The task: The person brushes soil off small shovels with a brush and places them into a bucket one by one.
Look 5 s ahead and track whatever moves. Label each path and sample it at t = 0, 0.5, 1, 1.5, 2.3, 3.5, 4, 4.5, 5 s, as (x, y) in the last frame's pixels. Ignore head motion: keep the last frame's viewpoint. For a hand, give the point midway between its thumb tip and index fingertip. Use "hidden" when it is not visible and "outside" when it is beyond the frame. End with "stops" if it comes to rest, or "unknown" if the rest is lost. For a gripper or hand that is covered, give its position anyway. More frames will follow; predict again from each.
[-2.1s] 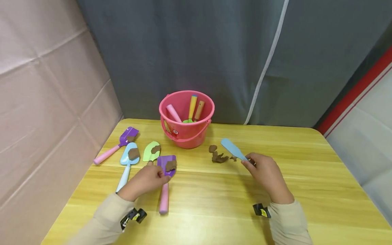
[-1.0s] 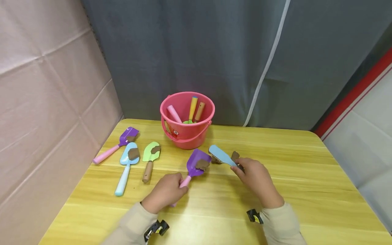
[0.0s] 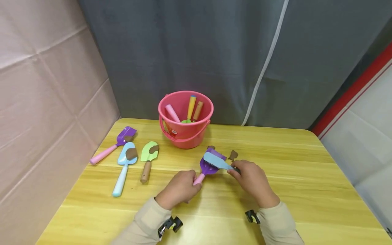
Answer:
light blue brush: (225, 165) (226, 164) (232, 157) (225, 166) (232, 158) (228, 161) (219, 172) (221, 165) (227, 161)
brown soil clump: (218, 161) (218, 163) (217, 165) (222, 169) (231, 176) stops
right hand: (230, 173) (231, 171) (235, 166) (230, 173) (235, 168) (232, 171) (225, 178) (227, 173) (232, 171)

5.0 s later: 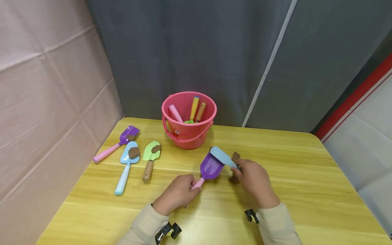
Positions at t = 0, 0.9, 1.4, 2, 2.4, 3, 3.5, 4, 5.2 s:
light blue brush: (230, 162) (240, 156) (241, 156) (217, 169) (227, 163) (220, 169) (221, 167) (234, 159) (222, 165)
left hand: (198, 191) (195, 186) (195, 181) (198, 184) stops
right hand: (234, 172) (242, 165) (244, 163) (224, 176) (232, 171) (226, 176) (228, 174) (237, 170) (228, 173)

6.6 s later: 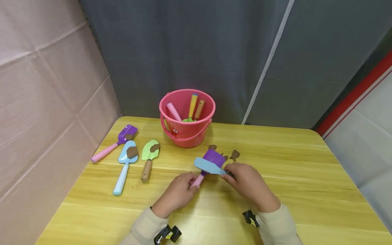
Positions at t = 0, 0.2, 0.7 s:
light blue brush: (218, 170) (224, 162) hidden
right hand: (224, 178) (230, 171) unknown

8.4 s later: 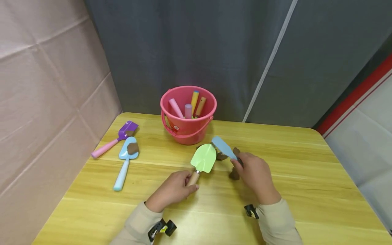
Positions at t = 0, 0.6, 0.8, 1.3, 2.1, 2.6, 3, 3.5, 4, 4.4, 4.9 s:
light blue brush: (231, 154) (223, 215) (223, 215) (221, 209) (225, 192) (216, 175) (231, 156) (221, 164) (216, 171) (230, 156) (222, 163)
right hand: (234, 165) (228, 171) (230, 183) (226, 218) (231, 197) (219, 177) (230, 161) (222, 167) (220, 172) (229, 161) (223, 166)

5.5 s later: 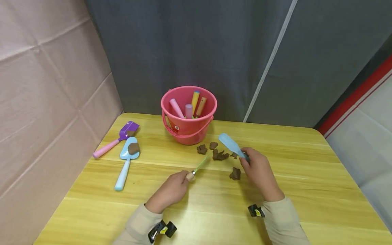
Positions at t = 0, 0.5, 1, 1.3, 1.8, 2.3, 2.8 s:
light blue brush: (239, 152) (231, 154) (214, 169) (221, 163) (216, 168) (229, 157) (226, 159)
left hand: (190, 180) (192, 183) (196, 188) stops
right hand: (241, 155) (232, 159) (216, 170) (222, 166) (218, 171) (227, 162) (227, 163)

